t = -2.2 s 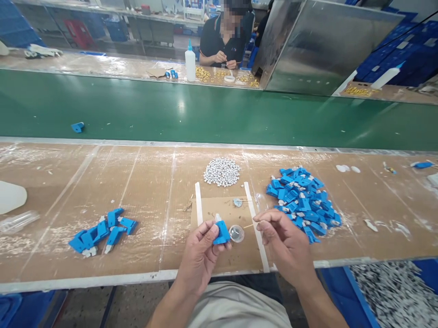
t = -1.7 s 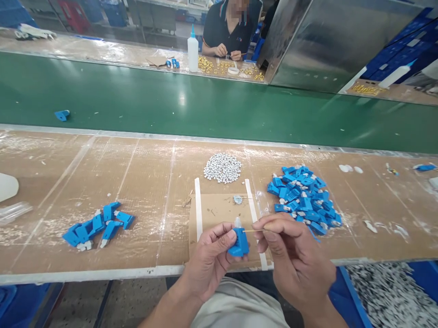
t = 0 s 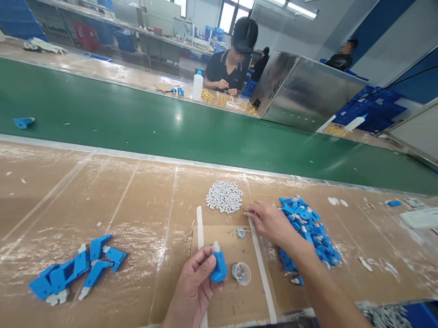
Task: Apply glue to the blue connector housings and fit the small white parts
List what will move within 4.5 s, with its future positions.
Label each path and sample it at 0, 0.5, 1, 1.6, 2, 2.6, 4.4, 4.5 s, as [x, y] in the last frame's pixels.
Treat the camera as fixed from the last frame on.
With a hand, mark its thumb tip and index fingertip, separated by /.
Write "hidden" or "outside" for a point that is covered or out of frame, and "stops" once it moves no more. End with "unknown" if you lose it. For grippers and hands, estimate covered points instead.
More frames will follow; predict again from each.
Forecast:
blue connector housing: [218, 266] [211, 257] [204, 248] [228, 257] [234, 263] [234, 264] hidden [179, 144]
small white part: hidden [249, 212] [264, 230] [299, 270] [283, 278] hidden hidden hidden
right hand: [252, 213]/[246, 215] [252, 211]/[249, 215] [316, 238]/[301, 245] [304, 272]/[292, 265] [288, 279]/[280, 284] [275, 277]/[269, 282] [337, 272]/[330, 288] [342, 269]/[336, 285]

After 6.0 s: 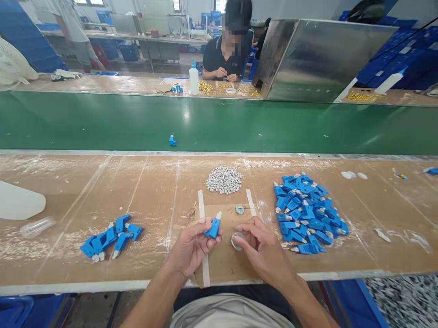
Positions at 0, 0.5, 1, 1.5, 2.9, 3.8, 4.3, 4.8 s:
blue connector housing: [214, 228] [212, 231] [221, 234] [239, 248] [222, 240] [222, 244] [220, 234] [234, 238]
thin wooden glue stick: hidden hidden [242, 238] [253, 236] [243, 235] hidden hidden hidden
small white part: hidden hidden hidden hidden hidden hidden [227, 209] [232, 224]
left hand: [213, 223]/[216, 226] [211, 227]/[211, 221] [218, 229]/[223, 225] [235, 239]/[244, 244] [217, 233]/[222, 232] [212, 232]/[218, 233] [209, 225]/[216, 223] [226, 228]/[233, 222]
right hand: [238, 236]/[235, 234] [237, 234]/[234, 237] [247, 238]/[242, 245] [266, 232]/[262, 233] [249, 233]/[245, 231] [228, 194]/[227, 199] [226, 203]/[227, 210] [233, 222]/[233, 229]

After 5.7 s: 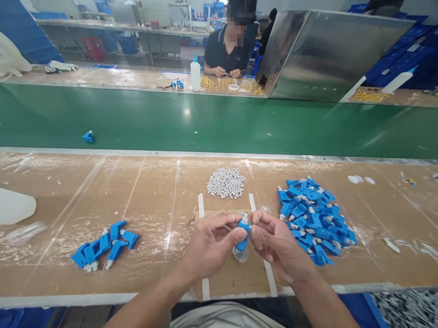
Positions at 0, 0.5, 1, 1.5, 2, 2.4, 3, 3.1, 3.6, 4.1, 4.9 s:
blue connector housing: [242, 234] [91, 134] stops
blue connector housing: hidden hidden hidden [329, 246] [274, 273] [227, 245] [228, 249] [230, 251] [241, 266] [238, 269] [212, 249]
thin wooden glue stick: hidden hidden hidden hidden hidden [246, 245] [245, 250] [254, 247] [256, 251] [251, 254] [248, 235]
left hand: [246, 222]/[251, 218] [254, 144]/[250, 148] [293, 206]/[288, 195] [305, 252]/[289, 229] [257, 239]/[251, 252] [222, 236]/[224, 228] [226, 241]/[232, 232] [229, 242]/[233, 238] [243, 255]/[244, 248] [242, 258]/[243, 252] [214, 242]/[214, 236]
right hand: [254, 228]/[256, 229] [319, 262]/[315, 275] [324, 263]/[319, 275] [317, 253]/[296, 235] [276, 245]/[267, 237] [245, 243]/[247, 247] [254, 249]/[248, 255] [262, 245]/[258, 248] [271, 250]/[266, 251] [263, 253]/[257, 255] [254, 241]/[250, 235]

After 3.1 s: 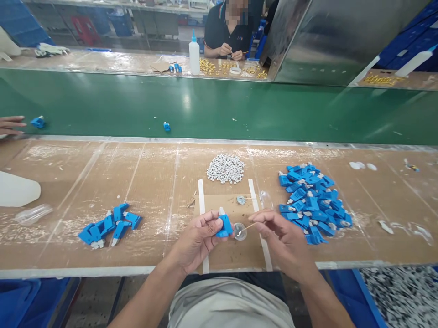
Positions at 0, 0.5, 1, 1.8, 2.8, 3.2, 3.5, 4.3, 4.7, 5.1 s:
blue connector housing: [224, 226] [236, 238] [233, 241] [210, 226] [196, 224] [190, 225] [206, 238] [208, 230] [225, 227] [208, 110]
thin wooden glue stick: [249, 226] [250, 227] [246, 230] [244, 215] hidden hidden hidden hidden hidden hidden
small white part: hidden hidden hidden hidden hidden [218, 199] [224, 217] hidden hidden hidden
left hand: [225, 221]/[229, 218] [238, 232]/[239, 226] [237, 234]/[238, 230] [210, 222]/[211, 217] [203, 220]/[204, 215] [199, 216]/[204, 210] [216, 223]/[219, 215] [218, 221]/[219, 213] [230, 226]/[232, 218] [214, 119]/[212, 122]
right hand: [257, 223]/[253, 226] [265, 226]/[260, 227] [257, 230]/[251, 231] [249, 220]/[246, 216] [220, 187]/[218, 188] [217, 193]/[220, 200] [227, 214]/[227, 220] [222, 217]/[226, 220] [231, 218]/[237, 218] [267, 269]/[266, 265]

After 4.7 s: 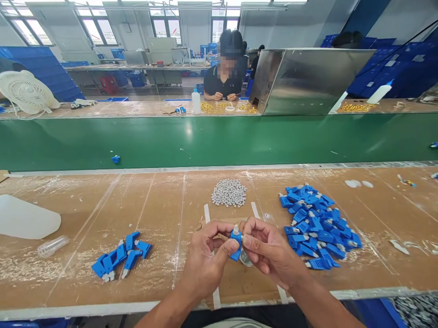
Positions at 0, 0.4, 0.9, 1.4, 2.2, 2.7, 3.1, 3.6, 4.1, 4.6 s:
blue connector housing: [235, 245] [214, 148] [171, 161] stops
blue connector housing: hidden hidden hidden hidden hidden [300, 230] [304, 277] [261, 306] [229, 267] [239, 265]
thin wooden glue stick: hidden hidden hidden hidden hidden hidden hidden hidden [252, 250] [264, 250]
left hand: [240, 247]/[241, 239] [219, 152]/[217, 153] [303, 233]/[298, 219] [291, 206]/[285, 211] [288, 238]/[301, 236] [297, 237]/[304, 230] [307, 290]/[317, 290] [262, 289]/[268, 302] [231, 256]/[234, 259] [237, 254]/[246, 261]
right hand: [241, 239]/[246, 241] [279, 291]/[280, 290] [310, 299]/[302, 296] [317, 291]/[313, 297] [329, 278]/[330, 291] [335, 269]/[326, 269] [311, 271]/[302, 266] [270, 269]/[267, 260] [252, 251]/[250, 253] [275, 245]/[271, 247]

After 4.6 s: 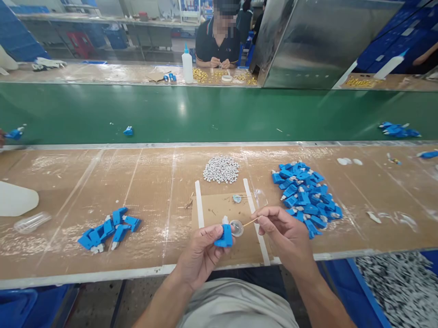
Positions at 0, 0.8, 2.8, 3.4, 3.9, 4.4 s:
blue connector housing: [224, 236] [232, 242] hidden [235, 234] [235, 237] [234, 237]
thin wooden glue stick: [249, 222] [243, 230] hidden hidden hidden hidden
left hand: [223, 227]/[231, 232] [230, 231]/[235, 244] unknown
right hand: [260, 217]/[256, 219] [256, 228]/[251, 228] [229, 178]/[230, 180] [247, 212]/[246, 219] [257, 228]/[251, 234] [258, 231]/[239, 232]

